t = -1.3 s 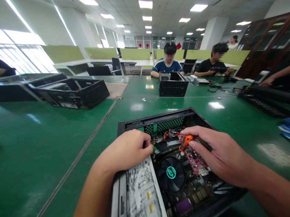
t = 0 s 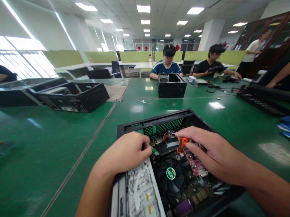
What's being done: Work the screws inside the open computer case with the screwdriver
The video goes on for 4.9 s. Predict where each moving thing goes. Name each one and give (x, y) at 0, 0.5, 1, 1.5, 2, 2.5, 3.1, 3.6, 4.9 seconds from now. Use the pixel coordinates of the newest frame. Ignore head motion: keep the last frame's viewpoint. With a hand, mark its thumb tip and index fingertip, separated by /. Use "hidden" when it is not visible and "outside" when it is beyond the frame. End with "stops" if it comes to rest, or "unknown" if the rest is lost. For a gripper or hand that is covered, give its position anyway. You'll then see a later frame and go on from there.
orange and black screwdriver: (182, 144) (167, 146) (161, 151) (160, 151) (161, 151) (161, 152) (168, 175) (167, 177) (205, 174)
right hand: (190, 144)/(176, 138) (177, 147)/(160, 140) (167, 151)/(151, 146) (166, 152)/(152, 147) (167, 152)/(152, 148) (166, 155)/(155, 150) (176, 177)/(159, 175) (174, 179)/(157, 176) (216, 179)/(198, 167)

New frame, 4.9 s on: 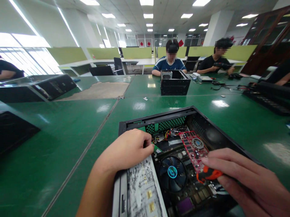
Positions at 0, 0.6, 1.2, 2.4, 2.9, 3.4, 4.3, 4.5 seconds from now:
orange and black screwdriver: (208, 174) (206, 175) (209, 181) (209, 183) (185, 194) (183, 194) (167, 152) (168, 152)
right hand: (220, 180)/(201, 166) (218, 183)/(201, 167) (212, 188)/(205, 174) (218, 193)/(210, 177) (195, 201)/(184, 185) (194, 202)/(183, 190) (175, 155)/(160, 150) (174, 154)/(161, 148)

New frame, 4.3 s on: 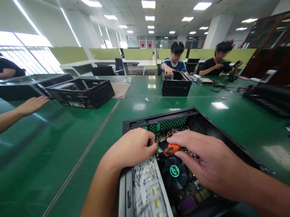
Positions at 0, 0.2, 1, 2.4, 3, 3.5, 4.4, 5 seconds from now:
orange and black screwdriver: (172, 149) (173, 149) (172, 152) (200, 145) (198, 145) (210, 163) (204, 168) (206, 173)
right hand: (180, 153)/(166, 147) (179, 152)/(166, 145) (175, 155)/(169, 150) (208, 149)/(198, 138) (205, 150)/(195, 138) (216, 168)/(206, 151) (215, 177)/(204, 158) (218, 180)/(204, 166)

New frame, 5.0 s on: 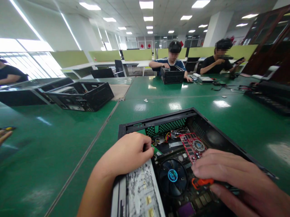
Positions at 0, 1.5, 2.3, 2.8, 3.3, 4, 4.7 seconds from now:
orange and black screwdriver: (202, 182) (177, 192) (164, 158) (165, 158) (165, 159) (209, 173) (207, 176)
right hand: (216, 190)/(200, 175) (194, 194)/(173, 189) (173, 159)/(156, 153) (174, 158)/(157, 152) (170, 161)/(158, 156) (219, 182)/(208, 164) (218, 186)/(206, 167)

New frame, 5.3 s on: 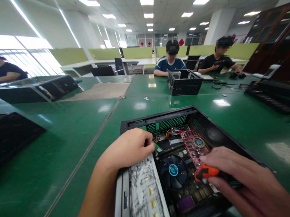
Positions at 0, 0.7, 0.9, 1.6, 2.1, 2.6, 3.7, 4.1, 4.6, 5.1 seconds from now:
orange and black screwdriver: (206, 172) (178, 182) (178, 182) (184, 192) (182, 164) (173, 153) (197, 160) (205, 168) (209, 168) (207, 170)
right hand: (213, 183)/(203, 166) (188, 186)/(175, 179) (190, 185)/(175, 177) (186, 200)/(189, 191) (195, 172)/(180, 161) (182, 156)/(168, 151) (207, 167)/(197, 151) (219, 173)/(208, 163) (222, 173)/(213, 163) (219, 173)/(209, 166)

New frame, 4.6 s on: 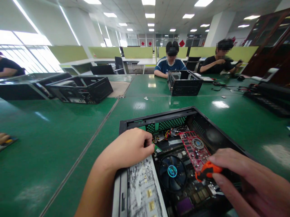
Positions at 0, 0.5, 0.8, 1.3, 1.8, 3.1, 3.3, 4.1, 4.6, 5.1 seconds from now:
orange and black screwdriver: (208, 170) (207, 172) (207, 177) (204, 179) (181, 189) (195, 151) (197, 147) (190, 142) (190, 143) (189, 146)
right hand: (222, 175)/(213, 165) (219, 176)/(210, 168) (214, 180)/(209, 172) (214, 186)/(207, 173) (192, 196)/(182, 183) unknown

